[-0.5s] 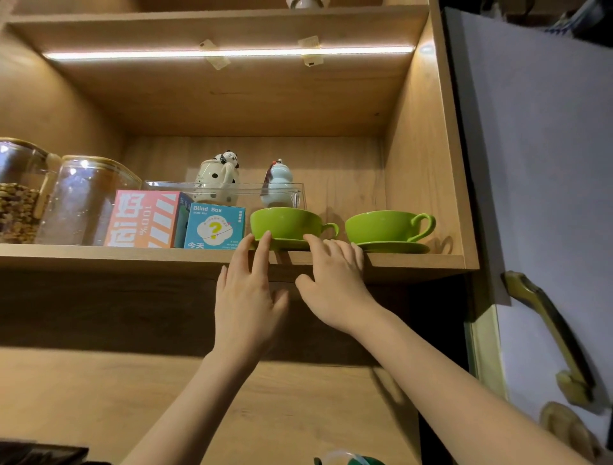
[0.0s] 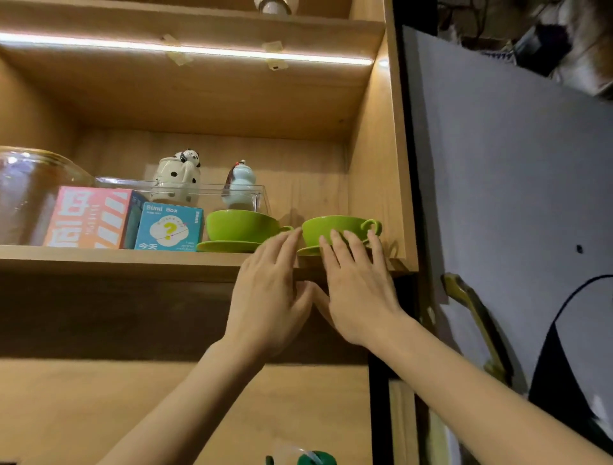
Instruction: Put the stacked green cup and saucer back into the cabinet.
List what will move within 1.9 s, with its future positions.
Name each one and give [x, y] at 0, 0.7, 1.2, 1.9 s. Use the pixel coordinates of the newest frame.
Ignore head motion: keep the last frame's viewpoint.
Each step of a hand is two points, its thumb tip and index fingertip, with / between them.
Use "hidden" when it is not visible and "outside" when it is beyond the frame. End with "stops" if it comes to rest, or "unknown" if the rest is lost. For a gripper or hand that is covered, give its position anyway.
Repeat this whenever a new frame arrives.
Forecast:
left hand: [310, 279]/[299, 222] [319, 266]/[316, 236] [318, 275]/[314, 229] [315, 284]/[312, 232]
right hand: [309, 273]/[320, 223] [348, 276]/[354, 233] [348, 281]/[359, 235] [352, 280]/[358, 235]

